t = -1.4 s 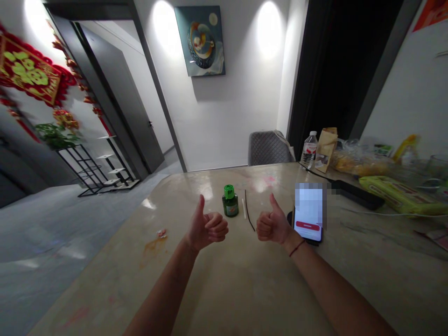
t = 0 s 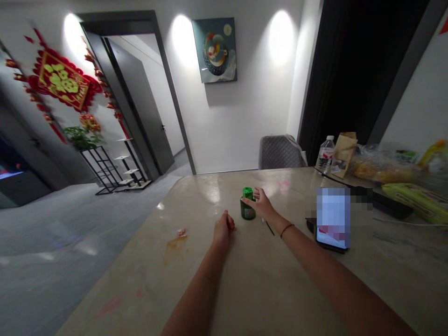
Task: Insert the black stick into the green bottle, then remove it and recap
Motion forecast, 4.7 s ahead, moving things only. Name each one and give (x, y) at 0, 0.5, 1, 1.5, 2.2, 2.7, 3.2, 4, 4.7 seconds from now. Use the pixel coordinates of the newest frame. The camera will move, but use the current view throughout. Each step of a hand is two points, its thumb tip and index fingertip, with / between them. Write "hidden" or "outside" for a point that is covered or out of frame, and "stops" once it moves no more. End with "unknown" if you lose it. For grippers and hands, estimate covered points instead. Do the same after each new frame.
dark green glass bottle: (248, 209) (247, 210) (248, 213) (252, 225) (261, 242) (255, 245) stops
bright green bottle cap: (248, 193) (247, 194) (249, 197) (253, 207) (262, 223) (261, 224) (269, 224) stops
left hand: (229, 210)/(231, 223) (228, 209)/(229, 222) (229, 209)/(230, 222) (230, 210)/(231, 222) (230, 226)/(241, 225) (247, 236)/(261, 239) (244, 233)/(263, 248) stops
right hand: (244, 199)/(252, 188) (241, 200)/(245, 198) (242, 203)/(246, 200) (246, 216)/(250, 209) (254, 232)/(258, 226) (253, 234)/(254, 223) (264, 220)/(268, 223) (269, 229)/(262, 201) (265, 226)/(262, 202)

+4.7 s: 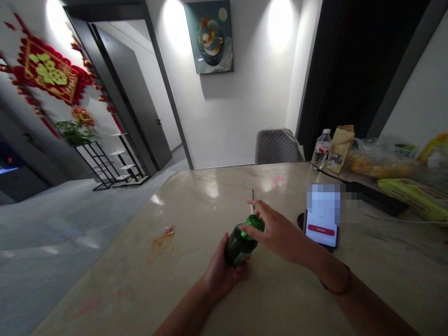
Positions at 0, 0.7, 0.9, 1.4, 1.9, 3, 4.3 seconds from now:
bright green bottle cap: (253, 226) (253, 228) (253, 228) (254, 228) (257, 230) (258, 229) (273, 212)
right hand: (246, 228)/(246, 202) (252, 234)/(248, 211) (251, 248)/(242, 210) (248, 241)/(244, 207) (250, 239)/(246, 210) (255, 239)/(255, 225) (271, 216)/(274, 206)

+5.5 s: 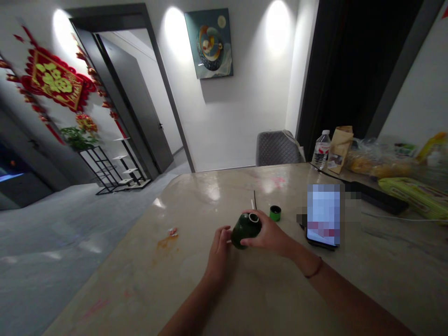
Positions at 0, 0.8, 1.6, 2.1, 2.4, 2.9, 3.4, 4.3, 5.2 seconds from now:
long thin black stick: (255, 203) (255, 203) (255, 203) (255, 203) (255, 203) (255, 203) (255, 203) (255, 203) (257, 215)
short white stick: (253, 204) (253, 204) (253, 204) (250, 210) (252, 210) (253, 209) (255, 204) (243, 217) (243, 216)
left hand: (225, 230)/(232, 229) (236, 241)/(240, 232) (227, 240)/(224, 226) (220, 239)/(217, 225) (221, 243)/(216, 225) (233, 238)/(223, 224) (236, 239)/(238, 238) (235, 241)/(238, 240) (235, 242)/(238, 242)
right hand: (242, 243)/(243, 214) (254, 232)/(252, 214) (258, 228)/(251, 222) (258, 228)/(252, 220) (260, 228)/(252, 221) (260, 211)/(256, 211) (265, 197)/(264, 194) (248, 215)/(245, 218) (264, 222)/(264, 222)

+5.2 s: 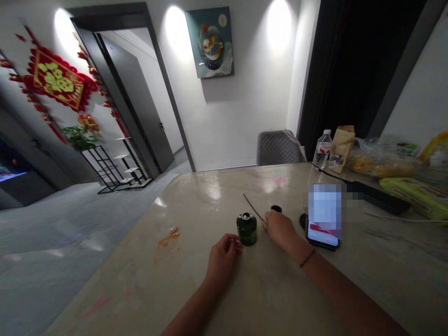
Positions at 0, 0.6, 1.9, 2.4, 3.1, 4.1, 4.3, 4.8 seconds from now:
long thin black stick: (258, 215) (252, 216) (249, 197) (262, 202) (264, 190) (268, 190) (261, 196) (254, 196)
right hand: (265, 222)/(265, 222) (263, 221)/(263, 224) (247, 222)/(246, 215) (244, 230)/(242, 229) (254, 203)/(253, 206) (262, 192)/(263, 196) (254, 203)/(255, 206) (245, 218)/(247, 209)

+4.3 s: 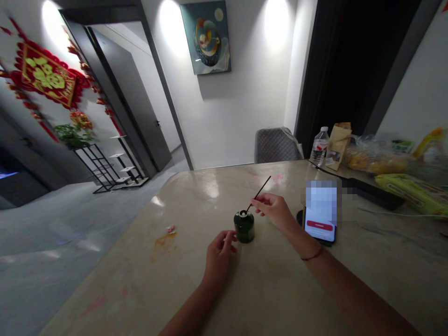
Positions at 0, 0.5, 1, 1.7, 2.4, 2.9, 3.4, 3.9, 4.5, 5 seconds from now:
dark green glass bottle: (244, 228) (244, 228) (244, 226) (241, 217) (238, 204) stops
long thin black stick: (258, 193) (251, 193) (252, 194) (248, 188) (245, 178) (245, 177) (247, 178) stops
short white stick: (242, 214) (242, 214) (242, 213) (239, 206) (236, 194) stops
left hand: (233, 233)/(238, 236) (227, 233)/(232, 234) (225, 236)/(229, 233) (223, 238)/(228, 235) (223, 239)/(228, 236) (224, 239)/(229, 236) (224, 239)/(229, 237) (224, 239)/(229, 237) (225, 239)/(230, 238) (224, 234)/(220, 215)
right hand: (251, 200)/(252, 204) (242, 215)/(244, 207) (239, 232)/(245, 209) (238, 229)/(239, 211) (235, 214)/(238, 201) (240, 214)/(240, 197) (239, 213)/(241, 197) (238, 213)/(242, 197) (237, 217)/(241, 197) (255, 229)/(244, 205)

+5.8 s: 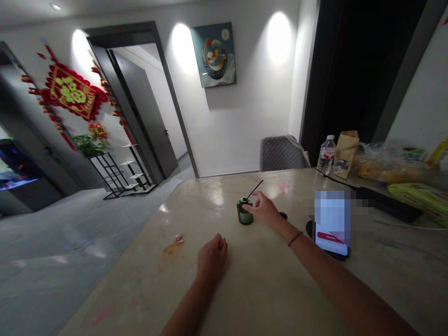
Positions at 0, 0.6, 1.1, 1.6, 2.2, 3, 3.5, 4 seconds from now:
dark green glass bottle: (245, 213) (245, 213) (245, 213) (245, 213) (245, 213) (244, 237) stops
bright green bottle cap: (283, 217) (283, 217) (283, 217) (281, 221) (244, 193) (243, 219) (244, 222) (244, 223)
long thin black stick: (254, 190) (247, 188) (264, 197) (257, 210) stops
short white stick: (245, 200) (244, 198) (259, 209) (263, 242) stops
left hand: (223, 241)/(222, 248) (227, 244)/(225, 253) (228, 244)/(226, 253) (228, 244)/(226, 253) (228, 243)/(226, 253) (246, 251)/(239, 233) (249, 255)/(242, 235) (249, 255)/(242, 235)
right hand: (246, 205)/(251, 196) (244, 192)/(244, 194) (257, 186)/(260, 184) (279, 220)/(278, 216) (242, 199)/(243, 188) (244, 241)/(241, 211) (263, 218)/(253, 209) (263, 213)/(254, 213)

